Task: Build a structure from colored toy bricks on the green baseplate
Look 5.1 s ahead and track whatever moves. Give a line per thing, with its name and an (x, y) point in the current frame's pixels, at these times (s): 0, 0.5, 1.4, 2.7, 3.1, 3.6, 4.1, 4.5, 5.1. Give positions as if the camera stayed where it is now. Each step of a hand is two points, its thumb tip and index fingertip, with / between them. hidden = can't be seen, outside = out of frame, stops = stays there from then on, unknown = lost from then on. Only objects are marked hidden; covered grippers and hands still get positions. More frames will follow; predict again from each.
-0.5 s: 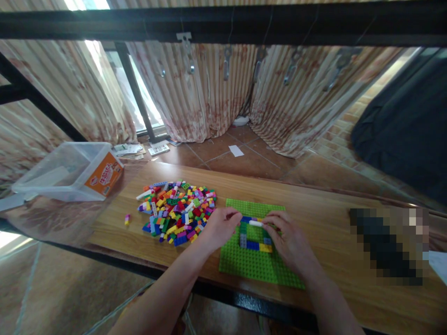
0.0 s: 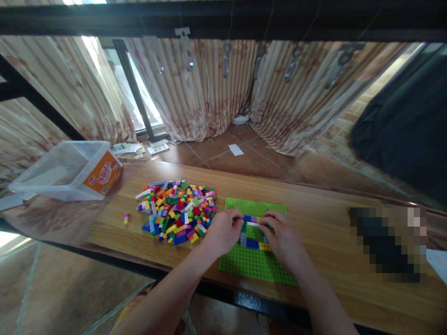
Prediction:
left hand: (241, 220)/(246, 221) (243, 222)/(249, 223) (245, 227)/(248, 231) (244, 231)/(247, 227) (245, 229)/(248, 227) (238, 220)/(243, 219) (240, 216)/(236, 223) (215, 203)/(218, 211) (169, 207)/(176, 200)
right hand: (261, 224)/(257, 227) (263, 223)/(262, 222) (266, 222)/(263, 224) (264, 220)/(261, 222) (264, 220)/(261, 221) (273, 218)/(267, 216) (246, 231)/(250, 214) (239, 239)/(243, 218) (243, 238)/(245, 219)

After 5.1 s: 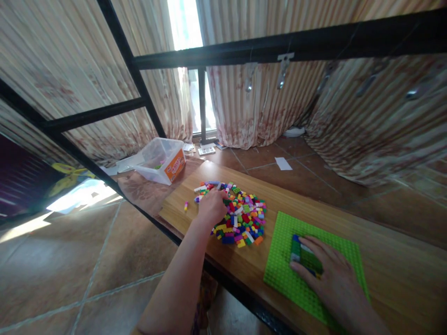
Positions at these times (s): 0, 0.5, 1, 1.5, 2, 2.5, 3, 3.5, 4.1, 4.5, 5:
dark green brick: hidden hidden (298, 233) (313, 253) (323, 257) (310, 251) (272, 245) (266, 244) (269, 241) stops
orange brick: (258, 240) (258, 240) (258, 240) (258, 240) (258, 240) (258, 240) (258, 240) (258, 240) (262, 234) (312, 240) (310, 253)
left hand: (221, 204)/(228, 200) (225, 202)/(226, 198) (291, 235)/(294, 232) (307, 256)/(310, 255) (294, 245)/(297, 244) (297, 242)/(301, 240) (259, 198)/(258, 195) (250, 194)/(250, 191) (254, 197)/(254, 195) (270, 214)/(273, 212) (291, 254)/(293, 261)
right hand: (294, 262)/(298, 241) (320, 254)/(318, 241) (319, 257)/(320, 242) (306, 262)/(306, 247) (321, 263)/(316, 248) (308, 260)/(306, 245) (270, 252)/(268, 241) (257, 246)/(260, 234) (262, 238)/(260, 226) (308, 243)/(308, 236) (307, 257)/(304, 243)

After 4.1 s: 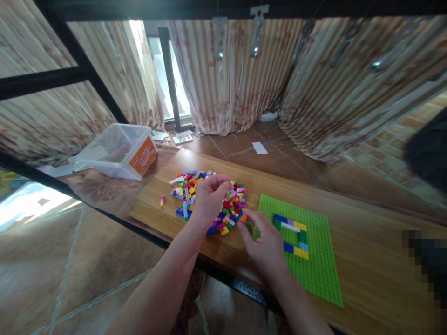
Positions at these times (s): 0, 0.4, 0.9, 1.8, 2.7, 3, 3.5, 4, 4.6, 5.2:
orange brick: (243, 219) (287, 217) (286, 228) (284, 229) (284, 229) (284, 229) (283, 230) (282, 230) (282, 230) hidden
left hand: (233, 183)/(233, 181) (250, 198)/(253, 196) (270, 233)/(272, 239) (273, 229)/(276, 230) (277, 228)/(273, 225) (276, 227)/(272, 224) (277, 228)/(272, 224) (271, 221)/(270, 219) (226, 197)/(227, 192) (286, 236)/(291, 229)
right hand: (243, 223)/(241, 212) (284, 220)/(284, 213) (284, 232)/(280, 221) (296, 227)/(294, 228) (290, 225)/(287, 231) (289, 225)/(287, 230) (289, 225)/(286, 230) (288, 225)/(287, 230) (293, 221)/(290, 224) (305, 220)/(299, 222)

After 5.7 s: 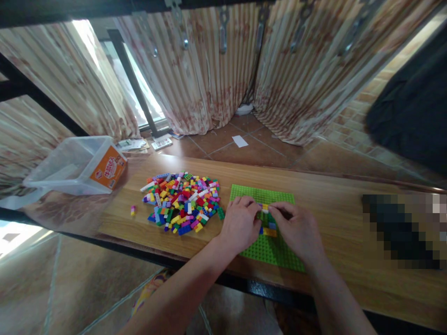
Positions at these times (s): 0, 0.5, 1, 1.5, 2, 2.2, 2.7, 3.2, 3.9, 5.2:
left hand: (258, 220)/(262, 212) (255, 219)/(260, 212) (251, 213)/(256, 205) (251, 213)/(251, 204) (252, 215)/(252, 204) (252, 214)/(251, 204) (251, 213)/(250, 203) (251, 213)/(251, 203) (252, 217)/(251, 204) (190, 190)/(186, 181)
right hand: (270, 207)/(267, 210) (266, 216)/(261, 219) (269, 209)/(269, 212) (262, 210)/(266, 215) (262, 212)/(267, 215) (262, 212)/(266, 215) (262, 210)/(265, 216) (263, 211)/(265, 217) (262, 216)/(264, 217) (256, 212)/(263, 217)

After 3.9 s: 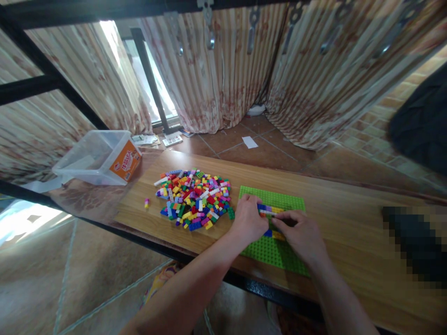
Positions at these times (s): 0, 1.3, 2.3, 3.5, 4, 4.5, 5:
red brick: hidden hidden (265, 212) (274, 217) stops
left hand: (262, 218)/(262, 205) (202, 187)/(198, 178) (262, 218)/(273, 212) (260, 214)/(269, 215) (261, 214)/(267, 214) (265, 215)/(260, 197) (266, 215)/(262, 199)
right hand: (273, 218)/(274, 219) (267, 213)/(273, 219) (270, 218)/(266, 210) (275, 221)/(274, 216) (277, 220)/(276, 214) (278, 215)/(278, 218) (279, 216)/(278, 218)

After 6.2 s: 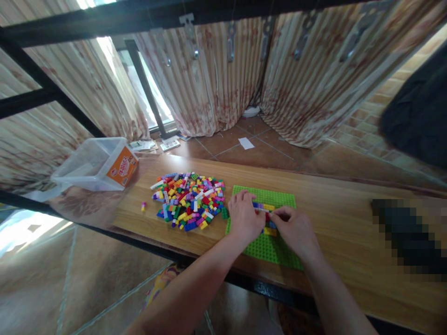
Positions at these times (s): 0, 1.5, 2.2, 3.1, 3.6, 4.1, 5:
left hand: (260, 211)/(256, 199) (263, 221)/(259, 203) (263, 220)/(258, 202) (265, 221)/(261, 206) (267, 222)/(266, 206) (241, 197)/(246, 189) (250, 210)/(253, 202)
right hand: (272, 213)/(270, 218) (270, 219)/(271, 219) (271, 219)/(272, 220) (268, 212)/(273, 219) (275, 214)/(279, 220) (285, 211)/(284, 217) (278, 214)/(280, 215)

